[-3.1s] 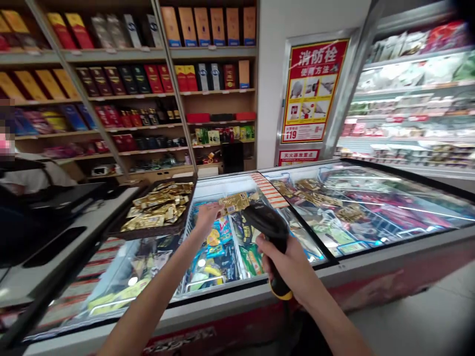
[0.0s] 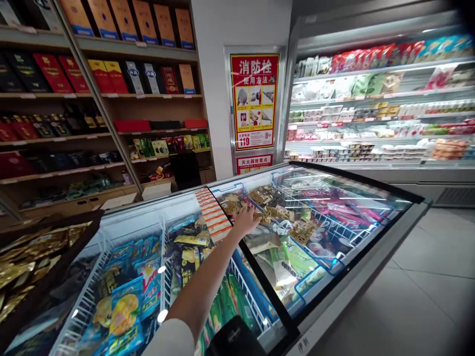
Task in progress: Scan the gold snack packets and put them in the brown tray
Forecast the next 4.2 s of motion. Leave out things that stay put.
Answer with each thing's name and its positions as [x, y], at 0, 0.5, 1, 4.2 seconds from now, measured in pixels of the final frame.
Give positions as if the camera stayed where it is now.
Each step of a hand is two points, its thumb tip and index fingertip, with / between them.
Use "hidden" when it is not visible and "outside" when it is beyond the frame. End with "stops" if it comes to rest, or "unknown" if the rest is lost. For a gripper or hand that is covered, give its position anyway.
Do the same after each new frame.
left hand: [262, 217]/[257, 214] [263, 242]/[256, 232] unknown

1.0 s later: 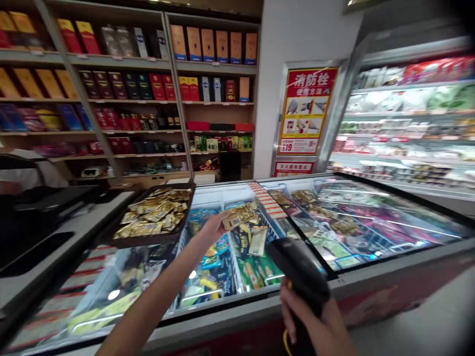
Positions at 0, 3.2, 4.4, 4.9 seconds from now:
black barcode scanner: hidden hidden [212, 259] [234, 266]
gold snack packet: hidden [298, 226] [184, 215] [194, 237]

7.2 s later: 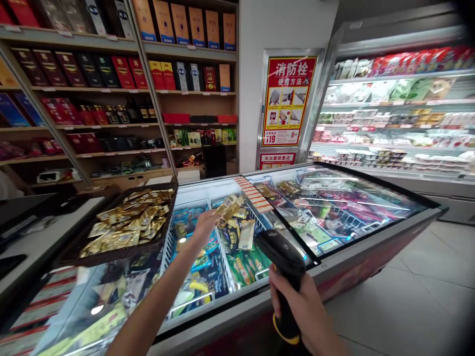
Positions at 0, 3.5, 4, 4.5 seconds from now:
black barcode scanner: [283, 260] hidden [244, 272] [215, 282]
gold snack packet: hidden [260, 212] [190, 243] [155, 244]
left hand: [226, 214]/[223, 212] [250, 214]/[255, 215] [180, 245]/[177, 249] [139, 252]/[140, 253]

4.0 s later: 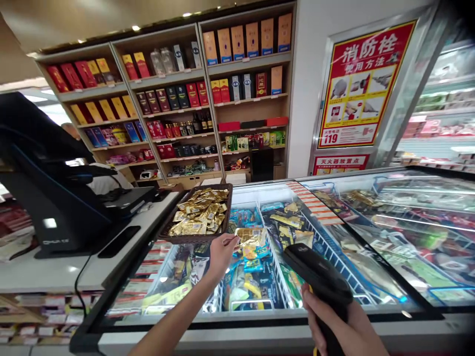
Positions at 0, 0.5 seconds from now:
black barcode scanner: [321, 282] [288, 282]
gold snack packet: [250, 237] [225, 231]
left hand: [242, 238]/[238, 241] [215, 235]/[213, 236]
right hand: [301, 289]/[298, 304] [263, 299]/[269, 298]

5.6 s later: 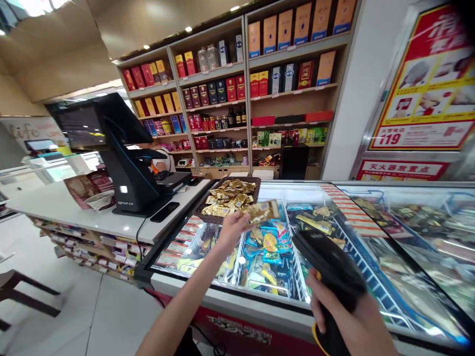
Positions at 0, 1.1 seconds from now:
black barcode scanner: [332, 272] [290, 213]
gold snack packet: [260, 212] [243, 210]
left hand: [253, 215]/[252, 217] [237, 205]/[232, 206]
right hand: [303, 275]/[304, 286] [277, 224]/[284, 225]

